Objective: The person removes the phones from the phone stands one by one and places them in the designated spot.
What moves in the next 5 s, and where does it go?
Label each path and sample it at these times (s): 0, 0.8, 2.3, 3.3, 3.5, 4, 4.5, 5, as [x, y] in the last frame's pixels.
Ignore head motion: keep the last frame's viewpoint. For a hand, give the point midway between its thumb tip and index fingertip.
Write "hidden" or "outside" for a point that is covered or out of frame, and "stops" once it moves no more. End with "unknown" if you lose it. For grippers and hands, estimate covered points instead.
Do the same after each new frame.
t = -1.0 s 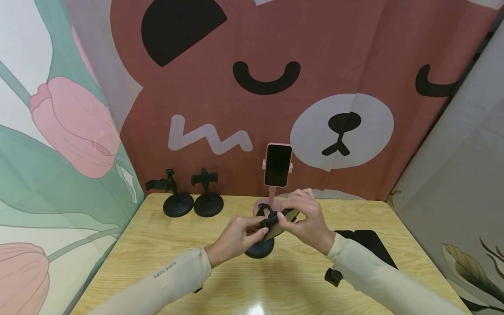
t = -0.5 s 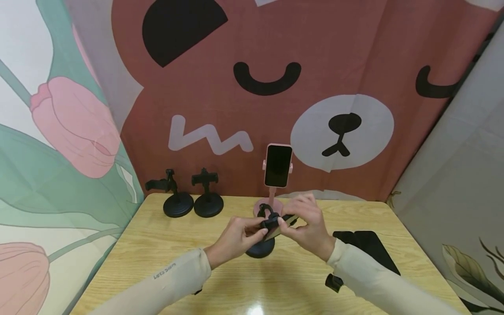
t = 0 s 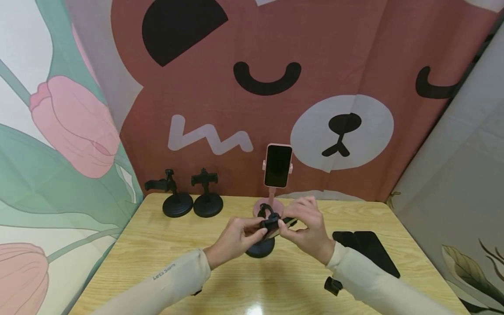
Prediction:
black smartphone: [281, 228] [281, 229] [276, 229] [272, 239] [273, 239] [284, 238] [292, 239] [300, 239]
left hand: [272, 227] [271, 224] [269, 217] [266, 222] stops
right hand: [281, 219] [282, 220] [278, 227] [271, 230] [272, 227] [281, 221] [289, 221] [295, 220]

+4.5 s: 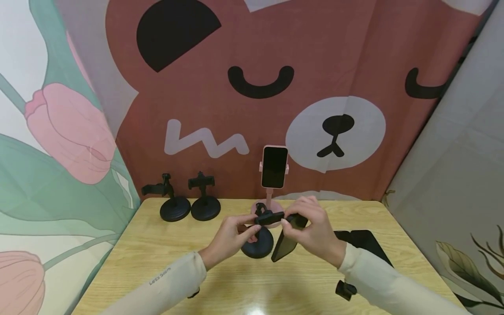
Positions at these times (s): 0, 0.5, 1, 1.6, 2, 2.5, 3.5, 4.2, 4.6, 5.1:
black smartphone: [288, 238] [296, 239] [304, 238] [311, 235] [317, 237] [319, 238] [327, 241] stops
black phone stand: [261, 231] [261, 231] [261, 231] [261, 231] [261, 231] [261, 231] [262, 231] [261, 229] [257, 225] [250, 217]
left hand: [264, 222] [263, 222] [264, 222] [263, 222] [263, 223] [264, 223] [267, 223] [258, 216] [250, 205] [240, 193]
right hand: [285, 221] [291, 220] [299, 218] [307, 216] [309, 216] [309, 216] [313, 218] stops

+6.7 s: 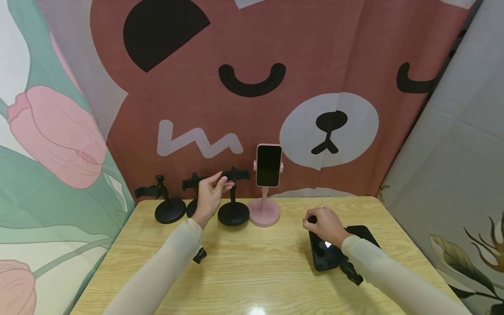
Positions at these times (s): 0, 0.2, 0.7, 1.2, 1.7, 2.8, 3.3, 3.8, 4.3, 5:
left hand: [225, 173] [226, 174] [225, 177] [223, 182] [221, 184] [221, 185] [221, 185] [221, 185] [221, 186] [235, 201]
right hand: [306, 224] [306, 223] [307, 221] [308, 224] [307, 226] [305, 233] [306, 235] [306, 236] [305, 237] [300, 215]

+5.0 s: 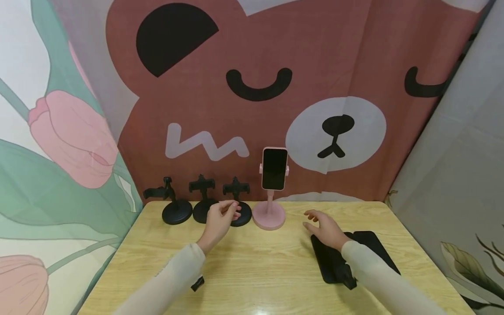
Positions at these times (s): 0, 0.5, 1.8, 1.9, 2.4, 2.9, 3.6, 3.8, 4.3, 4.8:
pink phone stand: [270, 198] [270, 198] [270, 198] [270, 198] [270, 198] [270, 198] [277, 203] [276, 204] [273, 211] [268, 222]
phone in a pink case: [274, 169] [274, 169] [274, 169] [274, 169] [274, 169] [274, 168] [279, 169] [279, 168] [277, 174] [271, 183]
left hand: [240, 203] [256, 200] [263, 167] [263, 166] [264, 165] [264, 165] [269, 167] [269, 168] [267, 173] [261, 183]
right hand: [305, 219] [296, 206] [292, 171] [292, 170] [288, 168] [289, 168] [295, 167] [295, 167] [293, 172] [287, 182]

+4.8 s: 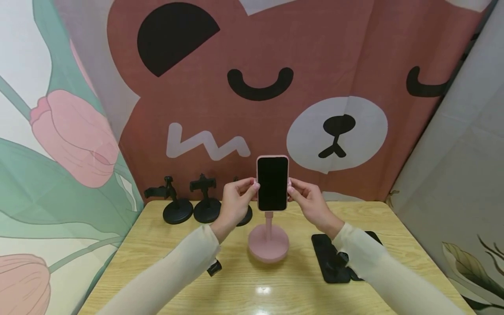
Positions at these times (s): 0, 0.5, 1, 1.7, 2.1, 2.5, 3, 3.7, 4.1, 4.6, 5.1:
pink phone stand: [269, 221] [262, 233] [257, 239] stops
phone in a pink case: [272, 183] [265, 196] [259, 206] stops
left hand: [262, 183] [254, 197] [248, 207] stops
right hand: [288, 182] [280, 195] [275, 205] [274, 207] [274, 205] [279, 194] [273, 190] [263, 190] [253, 191] [247, 188] [244, 189]

